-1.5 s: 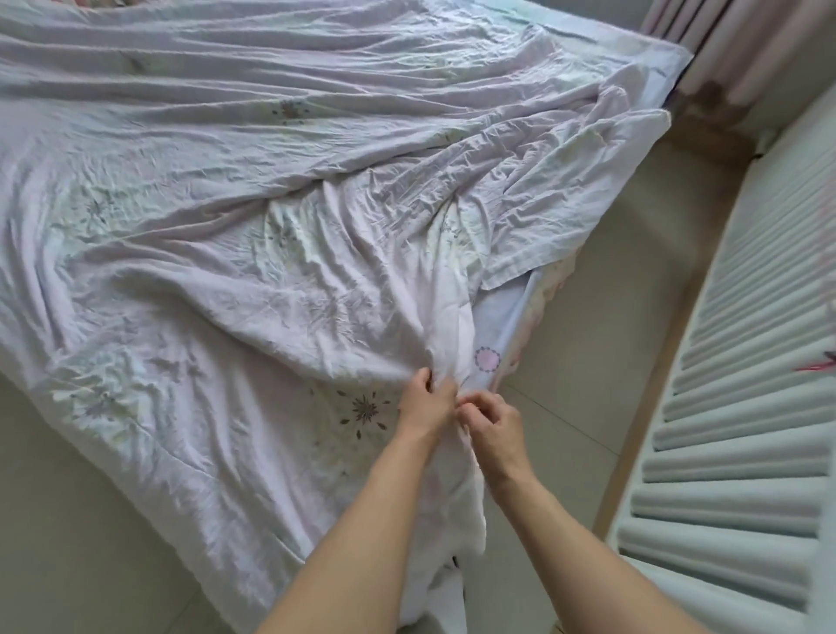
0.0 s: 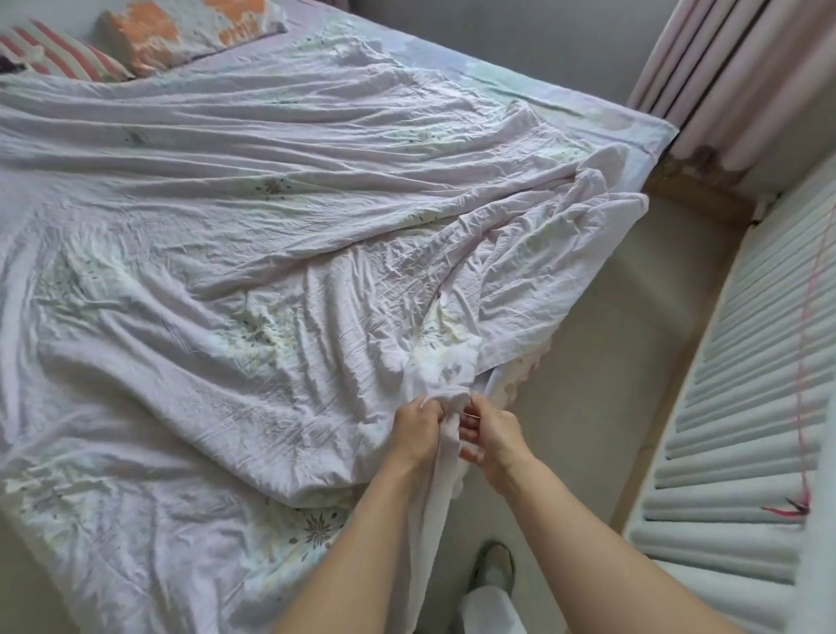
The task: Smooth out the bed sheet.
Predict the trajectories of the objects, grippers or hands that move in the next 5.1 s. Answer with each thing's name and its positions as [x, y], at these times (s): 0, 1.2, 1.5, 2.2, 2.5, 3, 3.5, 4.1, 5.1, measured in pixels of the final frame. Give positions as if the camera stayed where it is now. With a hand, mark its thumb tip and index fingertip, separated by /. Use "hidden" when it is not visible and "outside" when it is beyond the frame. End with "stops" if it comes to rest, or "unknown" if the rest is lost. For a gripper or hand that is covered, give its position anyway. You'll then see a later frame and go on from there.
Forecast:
pale lilac floral sheet: [274, 281] [352, 251] [352, 262] [353, 225] [367, 211] [368, 186] [447, 141] [463, 123] [495, 60]
pastel patterned bottom sheet: [522, 89] [593, 124] [481, 342] [491, 67] stops
left hand: [439, 407]/[456, 407] [412, 354]/[386, 341] [408, 352]/[378, 338] [461, 341]/[471, 342] [495, 282]/[496, 287] [519, 274]/[520, 283] [580, 178]/[573, 186] [578, 167]/[568, 174] [645, 95]/[641, 106]
right hand: [468, 396]/[453, 406] [497, 381]/[497, 378] [505, 384]/[509, 386] [491, 321]/[494, 319] [506, 290]/[502, 284] [523, 227]/[526, 257] [574, 198]/[575, 201] [611, 153]/[617, 148] [640, 62]/[633, 57]

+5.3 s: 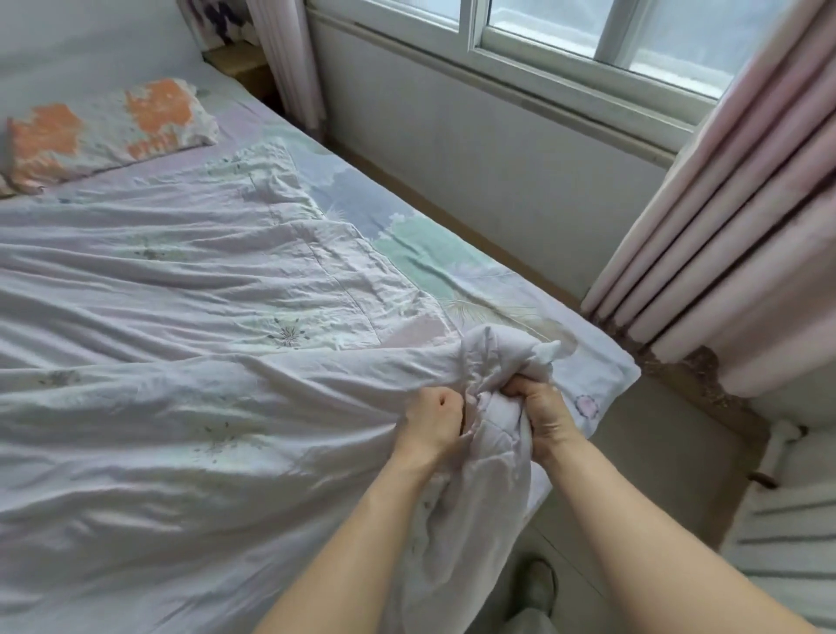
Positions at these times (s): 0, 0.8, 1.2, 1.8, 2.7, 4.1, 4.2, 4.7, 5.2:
pale lilac floral sheet: [222, 399] [326, 376] [372, 356] [454, 285] [439, 303] [553, 224] [547, 219] [521, 220] [459, 232]
left hand: [463, 398]/[468, 421] [557, 351]/[554, 350] [597, 349]/[588, 341] [605, 265]/[608, 265] [609, 250]/[614, 252] [583, 204]/[550, 242] [584, 220]/[554, 237] [559, 180]/[568, 202] [564, 209]/[549, 218]
right hand: [492, 391]/[487, 380] [577, 305]/[549, 351] [627, 274]/[627, 278] [638, 272]/[618, 275] [548, 234]/[540, 248] [631, 210]/[645, 206] [630, 209]/[646, 202] [536, 208]/[548, 231] [513, 174]/[506, 167]

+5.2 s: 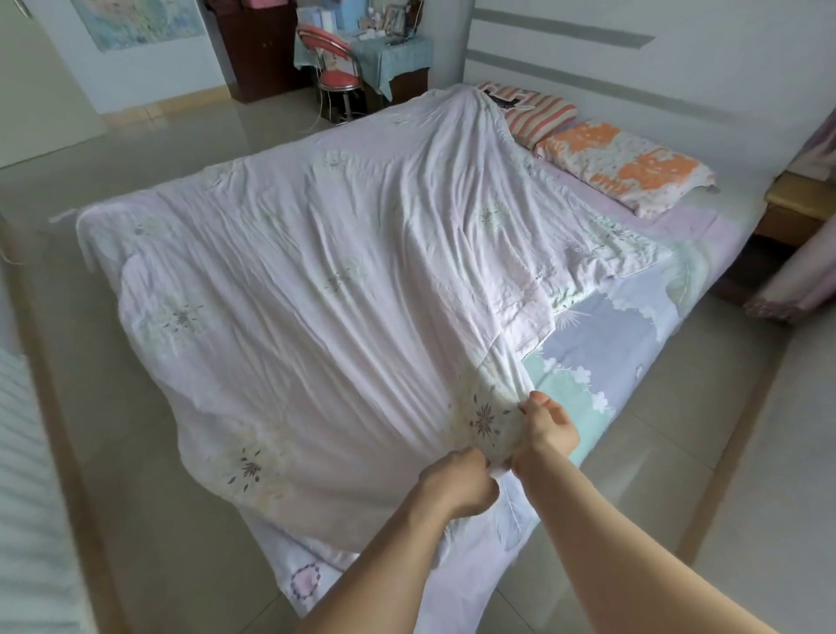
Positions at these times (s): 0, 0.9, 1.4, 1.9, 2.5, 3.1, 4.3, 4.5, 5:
pale lilac floral sheet: [346, 294] [373, 285] [390, 272] [401, 268] [482, 243] [472, 243] [545, 197] [535, 194] [557, 180]
left hand: [476, 478]/[483, 474] [540, 477]/[533, 478] [564, 376]/[559, 388] [582, 399]/[578, 406] [691, 283]/[679, 313] [679, 316]/[680, 325] [708, 250]/[717, 255] [704, 259]/[703, 257] [719, 216]/[715, 226]
right hand: [526, 406]/[531, 393] [598, 420]/[595, 424] [585, 380]/[576, 392] [605, 357]/[596, 357] [676, 300]/[673, 309] [661, 286]/[647, 293] [696, 248]/[671, 265] [683, 233]/[669, 246] [732, 213]/[726, 219]

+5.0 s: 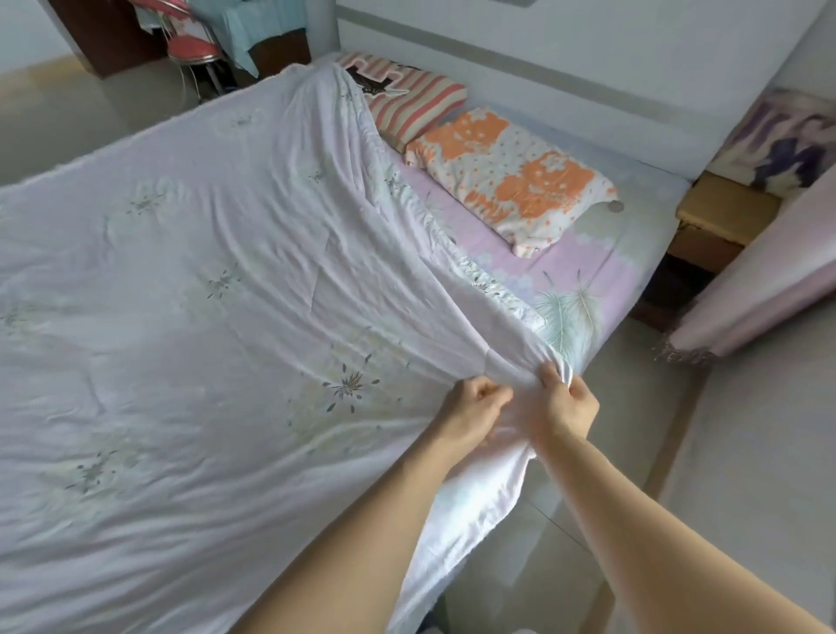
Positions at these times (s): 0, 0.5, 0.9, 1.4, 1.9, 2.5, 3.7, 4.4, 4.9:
pale lilac floral sheet: [222, 346] [239, 327] [249, 318] [283, 302] [256, 316] [310, 285] [294, 306] [321, 301] [326, 313]
left hand: [511, 392]/[504, 411] [534, 346]/[532, 363] [549, 370]/[547, 382] [584, 256]/[565, 280] [569, 262]/[578, 276] [596, 222]/[583, 240] [582, 222]/[585, 222] [551, 218]/[520, 200] [533, 223]/[514, 229]
right hand: [547, 365]/[539, 373] [541, 346]/[501, 368] [567, 312]/[569, 314] [587, 269]/[611, 284] [553, 260]/[536, 279] [619, 229]/[605, 242] [547, 211]/[549, 211] [572, 211]/[565, 228] [557, 189]/[546, 192]

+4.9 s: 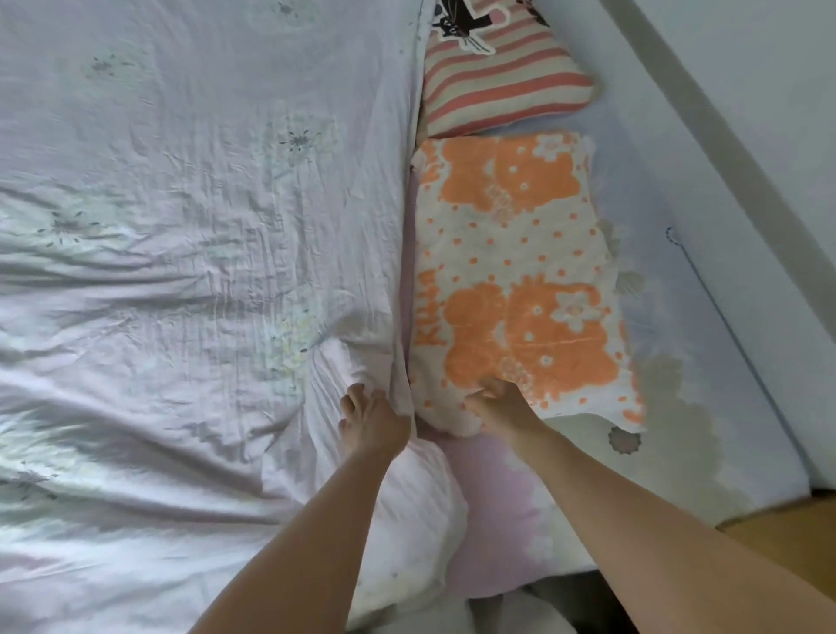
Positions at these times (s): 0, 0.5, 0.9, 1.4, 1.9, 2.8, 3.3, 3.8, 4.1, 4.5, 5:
pale lilac floral sheet: [202, 301] [235, 292] [235, 292] [235, 292] [235, 292] [201, 327] [239, 314] [260, 303] [263, 331] [292, 330] [287, 313]
orange and white pillow: [520, 277] [511, 282] [514, 285] [530, 233] [523, 235] [559, 221] stops
left hand: [397, 414]/[382, 393] [471, 338]/[435, 330] [504, 328]/[471, 327] [544, 267]/[511, 270] [527, 262]/[481, 274] [415, 369]/[425, 367] [489, 375]/[472, 350] [546, 366]/[526, 351] [535, 355]/[504, 329] [569, 374]/[567, 381] [566, 369]/[576, 372]
right hand: [463, 396]/[464, 375] [573, 329]/[590, 309] [571, 310]/[588, 310] [607, 237]/[624, 241] [604, 241]/[649, 236] [412, 308]/[408, 318] [468, 304]/[479, 301] [525, 304]/[528, 308] [515, 302]/[532, 308] [584, 300]/[602, 325] [582, 314]/[591, 327]

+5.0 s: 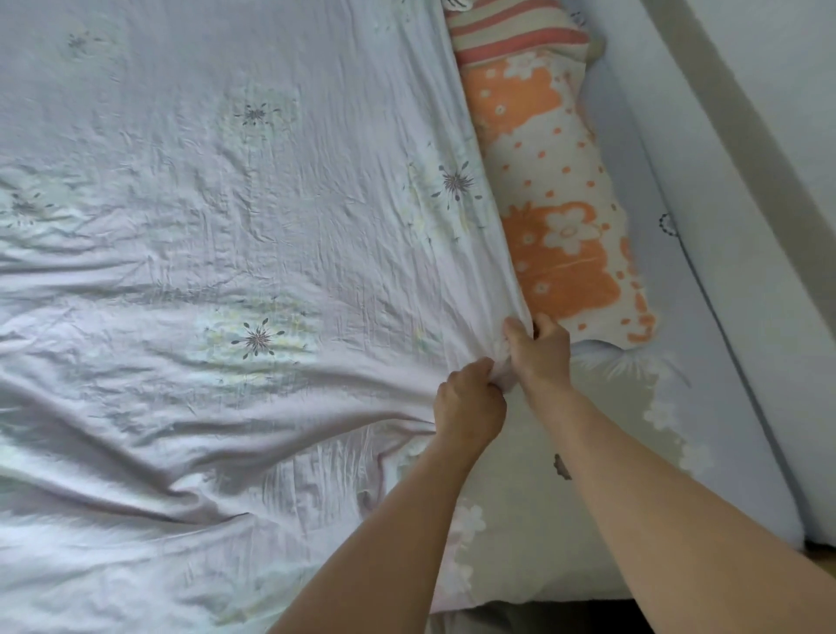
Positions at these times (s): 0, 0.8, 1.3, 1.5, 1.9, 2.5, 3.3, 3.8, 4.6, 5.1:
pale lilac floral sheet: [235, 301] [292, 316] [300, 347] [303, 352] [290, 367] [315, 385] [332, 416] [236, 412] [96, 425] [50, 546]
left hand: [481, 386]/[487, 390] [515, 401]/[516, 387] [486, 490]/[491, 493] [476, 462]/[479, 461] [519, 512]/[496, 520] [434, 521]/[451, 505] [456, 631]/[494, 595] [374, 580]/[387, 572] [231, 595]/[233, 569] [200, 614]/outside
right hand: [510, 320]/[516, 336] [495, 423]/[497, 423] [516, 424]/[514, 451] [488, 475]/[483, 476] [538, 471]/[532, 484] [549, 503]/[553, 515] [592, 578]/[613, 572] [391, 566]/[387, 558] [262, 591]/[242, 572] outside/[223, 599]

